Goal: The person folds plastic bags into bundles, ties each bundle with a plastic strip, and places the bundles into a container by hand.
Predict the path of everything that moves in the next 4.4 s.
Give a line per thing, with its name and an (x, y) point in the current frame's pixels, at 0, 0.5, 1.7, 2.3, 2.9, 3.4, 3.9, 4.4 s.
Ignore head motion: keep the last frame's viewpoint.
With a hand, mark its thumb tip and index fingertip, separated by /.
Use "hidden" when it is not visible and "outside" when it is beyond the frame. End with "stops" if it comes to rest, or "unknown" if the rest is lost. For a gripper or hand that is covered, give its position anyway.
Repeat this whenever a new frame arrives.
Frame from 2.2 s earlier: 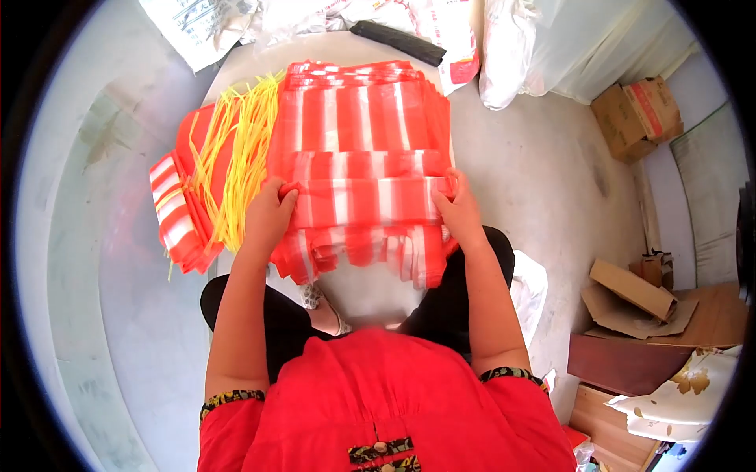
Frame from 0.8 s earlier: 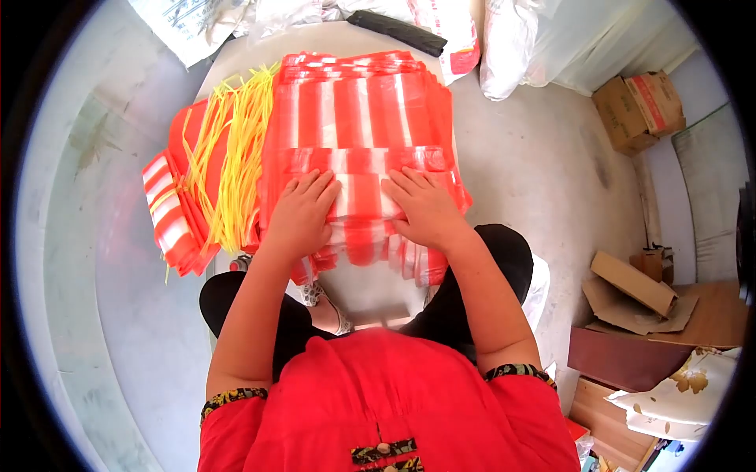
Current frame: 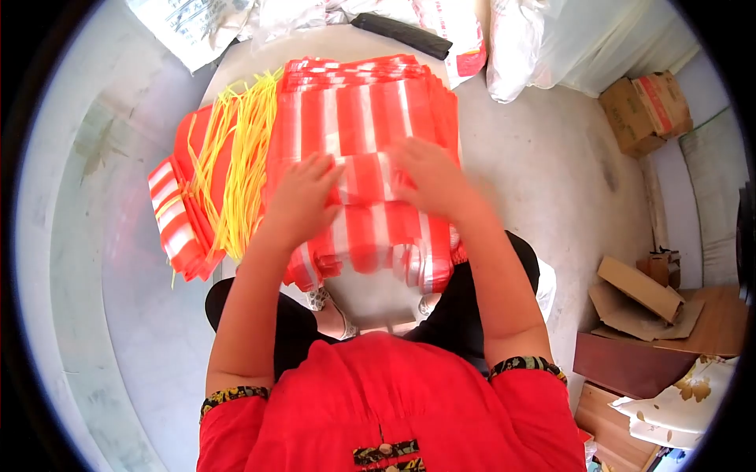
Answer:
folded red and white striped plastic bag bundle: (366, 178) (373, 173) (409, 202) (403, 197) (404, 197) (404, 205) (399, 206) (376, 195)
left hand: (334, 202)/(339, 165) (331, 187)/(344, 165) (411, 231)/(382, 183) (393, 237)/(404, 196) (394, 244)/(410, 208) (365, 284)/(372, 265) (371, 275)/(378, 277) (328, 249)/(333, 243)
right hand: (400, 180)/(393, 152) (421, 180)/(404, 160) (415, 188)/(414, 159) (402, 147)/(395, 136) (393, 194)/(379, 169) (404, 146)/(405, 126) (406, 143)/(407, 121) (408, 134)/(414, 112)

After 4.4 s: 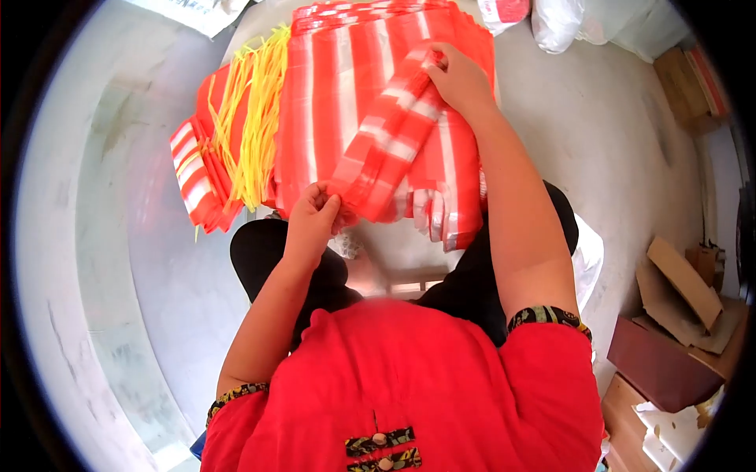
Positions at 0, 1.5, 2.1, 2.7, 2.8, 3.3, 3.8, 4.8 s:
folded red and white striped plastic bag bundle: (391, 133) (394, 127) (395, 127) (402, 125) stops
left hand: (336, 193)/(342, 188) (338, 195)/(333, 181) (343, 188)/(339, 183) (347, 194)/(345, 192) (346, 195)/(345, 193) (357, 205)/(355, 196) (390, 200)/(391, 169) (425, 226)/(433, 194)
right hand: (428, 66)/(434, 43) (429, 55)/(437, 43) (431, 55)/(436, 43) (437, 51)/(439, 43) (437, 49)/(441, 43) (443, 48)/(446, 43) (433, 52)/(439, 38) (407, 132)/(412, 93)

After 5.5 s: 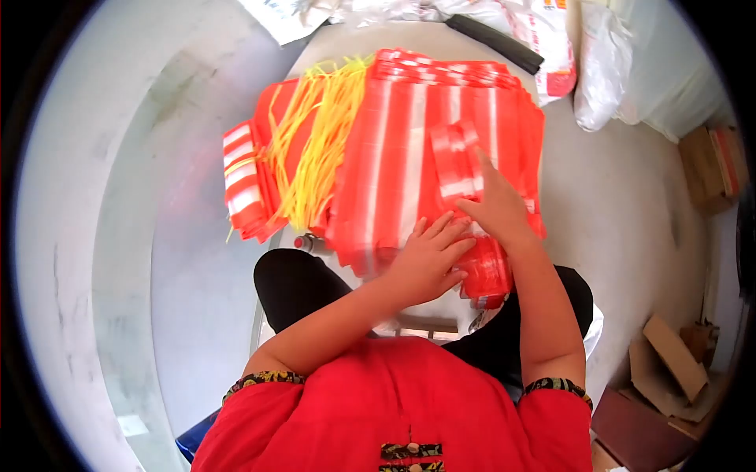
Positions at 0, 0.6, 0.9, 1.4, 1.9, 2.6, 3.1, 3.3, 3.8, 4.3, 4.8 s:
folded red and white striped plastic bag bundle: (470, 206) (472, 206) (478, 201) (467, 215) (495, 214) (493, 203) (495, 207) (494, 208) (494, 207) (500, 207) (490, 212)
yellow plastic tie strip: hidden hidden hidden (397, 169) (450, 181) (451, 172) (451, 174) (449, 175) (469, 164) (469, 174) (475, 176)
left hand: (460, 273)/(471, 239) (323, 183)/(319, 173) (317, 172)/(316, 169) (406, 189)/(435, 202) (477, 204)/(484, 205) (488, 200)/(478, 180) (482, 202)/(475, 190) (484, 201)/(481, 185) (446, 187)/(443, 183) (476, 190)/(478, 182) (470, 189)/(465, 186)
right hand: (462, 203)/(480, 150) (467, 196)/(487, 144) (473, 186)/(495, 143) (472, 184)/(479, 154) (502, 193)/(521, 160) (532, 210)/(531, 206) (528, 186)/(516, 183) (496, 185)/(481, 183) (485, 185)/(474, 179) (476, 195)/(470, 188) (485, 188)/(483, 185)

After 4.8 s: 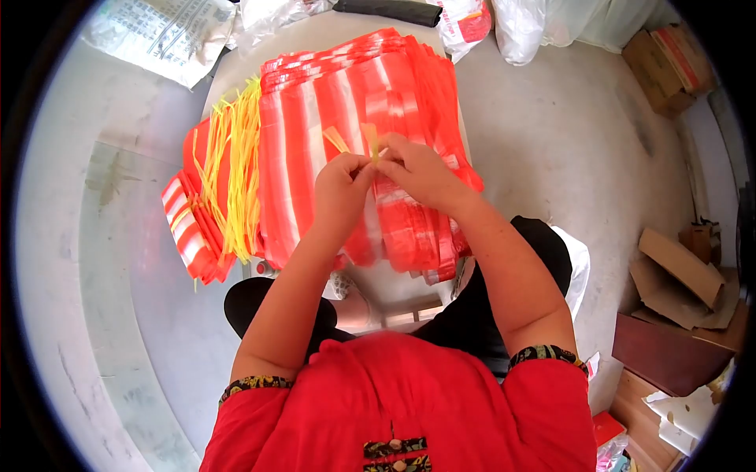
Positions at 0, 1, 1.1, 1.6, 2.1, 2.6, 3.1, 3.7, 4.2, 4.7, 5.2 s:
yellow plastic tie strip: (373, 153) (375, 175) (379, 176) (384, 176) (373, 180) (392, 170) (382, 172) (376, 178) (378, 175) (378, 180) (386, 183)
left hand: (373, 168)/(369, 167) (361, 179)/(359, 184) (363, 181)/(355, 187) (368, 179)/(352, 189) (358, 178)/(346, 184) (366, 168)/(373, 156) (372, 169)/(375, 175) (377, 188)/(375, 188) (372, 176)/(374, 180) (371, 175)/(373, 184) (352, 178)/(347, 173)
right hand: (384, 163)/(384, 159) (390, 166)/(388, 160) (400, 169)/(398, 163) (409, 169)/(417, 171) (378, 171)/(392, 178) (377, 177)/(384, 177) (386, 177)/(383, 167) (385, 182)/(377, 177) (384, 176)/(380, 169) (387, 183)/(383, 177) (418, 182)/(413, 161)

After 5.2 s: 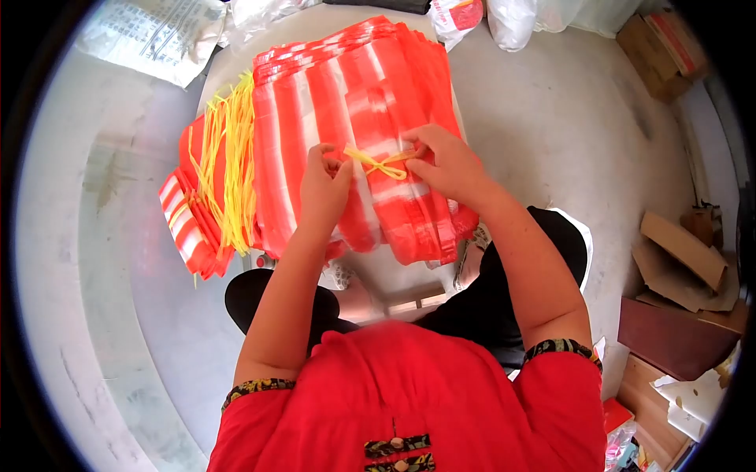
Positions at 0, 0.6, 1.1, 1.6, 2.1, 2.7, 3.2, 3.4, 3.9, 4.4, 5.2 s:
folded red and white striped plastic bag bundle: (396, 176) (357, 187) (374, 199) (398, 197) (404, 189) (401, 189) (398, 189) (396, 189) (399, 190) (426, 192) (572, 297)
yellow plastic tie strip: (380, 165) (350, 176) (367, 184) (397, 180) (404, 179) (400, 175) (376, 179) (373, 181) (400, 177) (422, 175) (575, 284)
left hand: (346, 162)/(342, 157) (329, 191)/(363, 181) (365, 206)/(377, 193) (395, 231)/(387, 205) (396, 251)/(397, 229) (391, 248)/(394, 229) (390, 253)/(397, 240) (389, 253)/(395, 243) (388, 255)/(395, 247) (431, 261)/(438, 249) (359, 279)/(363, 281)
right hand: (413, 162)/(407, 141) (382, 163)/(368, 136) (386, 173)/(390, 133) (416, 175)/(422, 134) (431, 145)/(430, 120) (433, 176)/(424, 168) (396, 208)/(378, 172) (391, 206)/(377, 170) (400, 104)/(406, 71) (433, 237)/(429, 187) (572, 315)/(579, 287)

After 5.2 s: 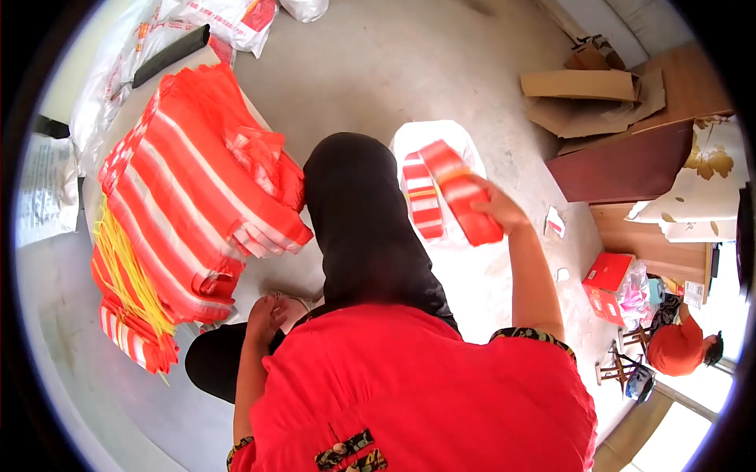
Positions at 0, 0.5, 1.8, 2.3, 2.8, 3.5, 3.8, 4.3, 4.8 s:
folded red and white striped plastic bag bundle: (459, 190) (450, 198) (444, 191) (440, 192) (447, 190) stops
yellow plastic tie strip: (454, 176) (449, 189) (444, 183) (440, 182) (447, 183) stops
left hand: (270, 296)/(276, 295) (287, 300)/(289, 297) (296, 304)/(293, 303) (294, 303)/(291, 304) (294, 305)/(292, 306) (297, 304)/(293, 308) (300, 298)/(297, 303) (294, 314)/(289, 319) (302, 302)/(301, 304)
right hand: (469, 206)/(463, 177) (454, 225)/(460, 201) (439, 223)/(445, 220) (439, 219)/(442, 216) (447, 221)/(462, 220) (445, 210)/(443, 196) (450, 213)/(453, 200) (449, 208)/(458, 194) (419, 218)/(413, 210)

